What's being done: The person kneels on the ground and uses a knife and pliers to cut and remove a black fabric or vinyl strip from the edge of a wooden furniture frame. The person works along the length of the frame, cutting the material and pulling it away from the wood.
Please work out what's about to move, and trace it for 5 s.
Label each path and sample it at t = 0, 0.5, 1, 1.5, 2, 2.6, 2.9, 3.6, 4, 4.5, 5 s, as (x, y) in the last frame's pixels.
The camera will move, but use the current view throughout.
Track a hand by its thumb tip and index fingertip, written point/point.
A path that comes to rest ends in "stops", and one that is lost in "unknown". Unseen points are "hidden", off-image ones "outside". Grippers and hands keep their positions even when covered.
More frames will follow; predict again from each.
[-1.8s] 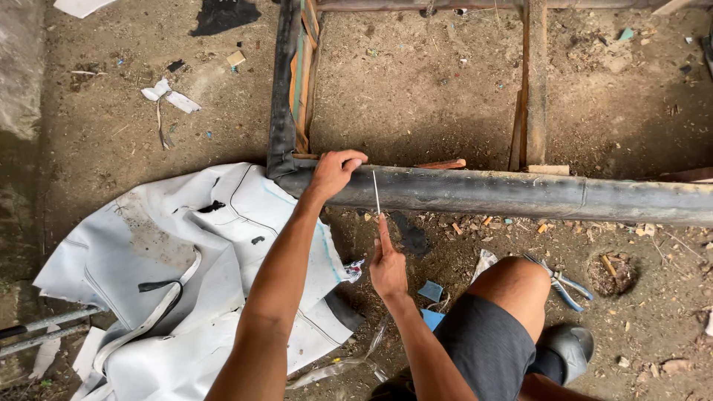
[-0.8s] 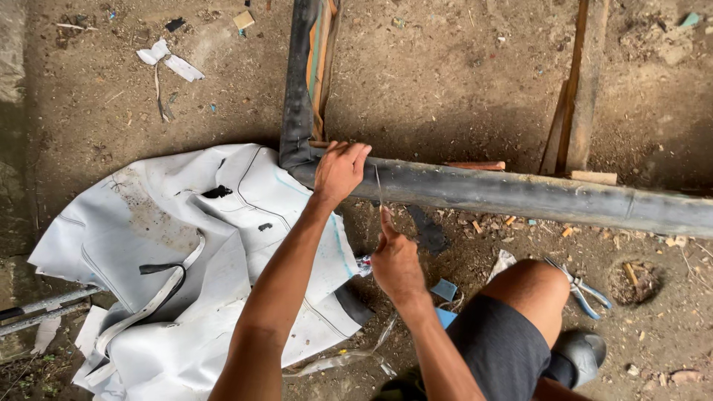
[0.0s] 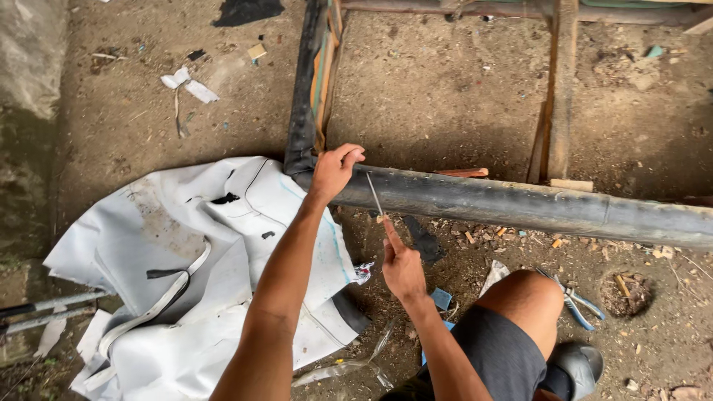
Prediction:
knife with black handle: (381, 213) (384, 201) (378, 201) (381, 206) (382, 202) (367, 206) (365, 196) (362, 200) (354, 207) (351, 196) (355, 188)
left hand: (357, 150)/(360, 147) (359, 151)/(362, 149) (353, 147)/(356, 141) (332, 136)/(334, 127) (335, 134)/(337, 126) (337, 138)/(341, 132) (336, 140)/(340, 133) (340, 133)/(342, 126) (306, 132)/(310, 128) stops
right hand: (387, 241)/(387, 217) (396, 226)/(390, 204) (386, 227)/(386, 216) (390, 235)/(391, 207) (390, 228)/(390, 201) (376, 229)/(370, 207) (379, 214)/(372, 198) (365, 231)/(364, 209) (363, 234)/(362, 208) (365, 222)/(360, 198) (376, 206)/(357, 188)

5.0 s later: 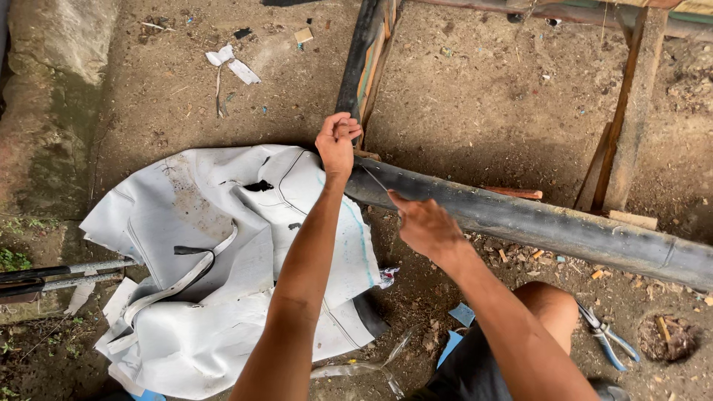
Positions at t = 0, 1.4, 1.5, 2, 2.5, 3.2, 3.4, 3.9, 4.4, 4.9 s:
knife with black handle: (389, 192) (369, 206) (368, 207) (357, 210) (353, 200) (420, 231) (549, 263) (550, 288) (561, 291) (616, 218)
left hand: (343, 119)/(349, 115) (347, 115)/(353, 107) (348, 115)/(353, 108) (350, 116)/(355, 109) (348, 117)/(352, 109) (354, 116)/(355, 106) (369, 117)/(370, 104) (341, 166)/(346, 156) (336, 156)/(329, 153) (338, 166)/(333, 162)
right hand: (409, 214)/(390, 191) (379, 231)/(374, 207) (373, 231)/(370, 209) (357, 219)/(359, 200) (348, 230)/(359, 206) (425, 261)/(415, 243) (550, 295)/(526, 266) (547, 312)/(521, 287) (559, 318)/(531, 288) (631, 252)/(610, 215)

